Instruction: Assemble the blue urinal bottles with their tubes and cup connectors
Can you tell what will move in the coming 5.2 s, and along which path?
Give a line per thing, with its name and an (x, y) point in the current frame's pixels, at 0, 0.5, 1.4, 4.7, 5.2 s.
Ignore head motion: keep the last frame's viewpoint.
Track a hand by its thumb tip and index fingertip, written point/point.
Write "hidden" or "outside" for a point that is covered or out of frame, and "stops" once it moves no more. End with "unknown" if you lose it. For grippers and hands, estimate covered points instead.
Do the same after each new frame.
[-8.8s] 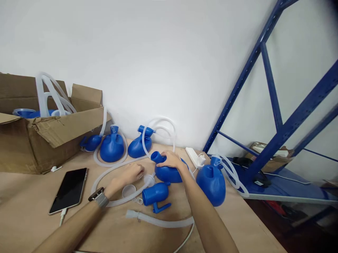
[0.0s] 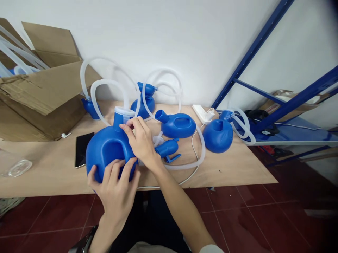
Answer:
translucent tube with cap connector: (103, 82) (111, 78) (112, 85) (102, 112) (102, 112)
left hand: (134, 164)/(135, 160) (126, 163)/(128, 154) (125, 155)/(128, 140) unknown
right hand: (123, 124)/(126, 131) (109, 129)/(120, 119) (130, 85)/(126, 87) (156, 184)/(158, 147) (142, 166)/(144, 143)

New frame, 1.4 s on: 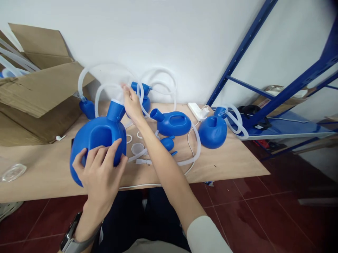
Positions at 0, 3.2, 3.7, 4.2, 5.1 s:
large blue urinal bottle: (99, 144) hidden hidden (73, 117) (104, 101)
translucent tube with cap connector: (106, 86) (96, 114) stops
right hand: (124, 85)/(120, 88) (151, 181)/(152, 144) (138, 164)/(139, 142) (173, 174)/(167, 164) (187, 172)/(183, 167)

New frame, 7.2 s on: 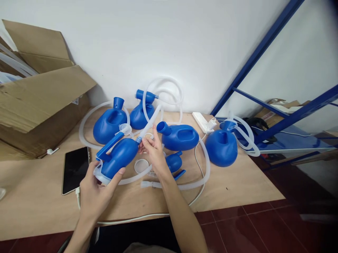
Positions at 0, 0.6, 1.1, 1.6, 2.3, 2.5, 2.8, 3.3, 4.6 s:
blue cup connector with handle: (118, 157) (122, 166) (115, 185) (106, 158) (140, 179) (143, 179) (175, 169) (164, 179) (183, 173)
translucent lid with strap: (101, 176) (106, 190) (95, 220) (81, 176) (124, 170) (123, 171) (114, 163) stops
white sealing ring: hidden hidden hidden hidden hidden hidden (162, 156) (145, 172) (127, 161)
left hand: (123, 167)/(105, 164) (128, 175)/(110, 170) (104, 185)/(106, 183) (103, 169)/(90, 164) (124, 164)/(128, 158) (116, 155)/(123, 158) (117, 150)/(115, 150) (141, 181)/(141, 183) (127, 170)/(127, 169)
right hand: (141, 137)/(144, 125) (150, 111)/(142, 123) (157, 90)/(148, 98) (102, 108)/(99, 116) (139, 190)/(138, 160) (143, 190)/(149, 159) (167, 179)/(186, 150) (158, 190)/(170, 160) (179, 180)/(199, 159)

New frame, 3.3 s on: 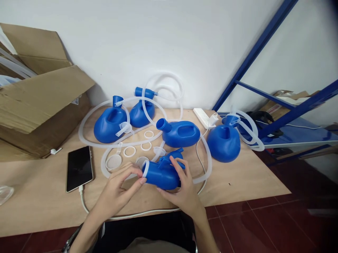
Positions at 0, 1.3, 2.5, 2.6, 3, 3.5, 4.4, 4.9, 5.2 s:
blue cup connector with handle: (163, 175) (183, 169) (200, 158) stops
blue cup connector with handle: (173, 158) (173, 158) (170, 165) (169, 165) (167, 150) (158, 148) (161, 155) (159, 158) (160, 160)
white sealing ring: (145, 169) (128, 158) (130, 158) (130, 158) (129, 164) (131, 146) (145, 156) (143, 159) (142, 160)
left hand: (141, 178)/(141, 180) (128, 167)/(128, 166) (127, 158)/(131, 151) (130, 159)/(132, 151) (131, 162)/(134, 158) (133, 153)/(136, 141) (146, 161)/(147, 147) (153, 158)/(155, 150) (138, 137)/(159, 145)
right hand: (159, 186)/(169, 156) (179, 177)/(200, 155) (176, 175)/(174, 155) (174, 176)/(167, 156) (166, 167)/(165, 139) (157, 169)/(161, 139) (159, 178)/(161, 144) (157, 184)/(157, 147) (153, 188)/(156, 146)

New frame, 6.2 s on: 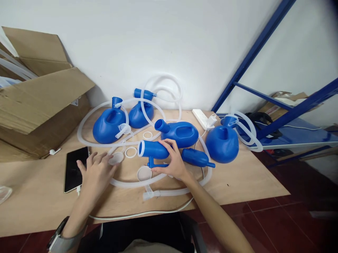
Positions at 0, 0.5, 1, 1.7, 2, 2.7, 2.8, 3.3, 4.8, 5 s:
blue cup connector with handle: (155, 150) (156, 149) (156, 157) (153, 141) (146, 148) (149, 148) (149, 148) (150, 146) stops
translucent lid with strap: (117, 157) (106, 154) (145, 161) (140, 140) (137, 139) (139, 142) (138, 142) (139, 143) (139, 148) (138, 147)
left hand: (117, 161)/(116, 158) (103, 140)/(109, 145) (140, 144)/(150, 143) (157, 143)/(153, 138) (152, 139)/(146, 139) (148, 140)/(149, 141) (148, 140)/(149, 141) (150, 141)/(148, 140) (150, 146)/(146, 145) (149, 145)/(143, 143)
right hand: (150, 170)/(157, 140) (164, 165)/(159, 139) (161, 175)/(153, 146) (159, 143)/(155, 129) (151, 146)/(146, 134) (152, 147)/(148, 137) (153, 146)/(148, 137) (154, 146)/(149, 136) (154, 152)/(145, 144) (153, 149)/(145, 140)

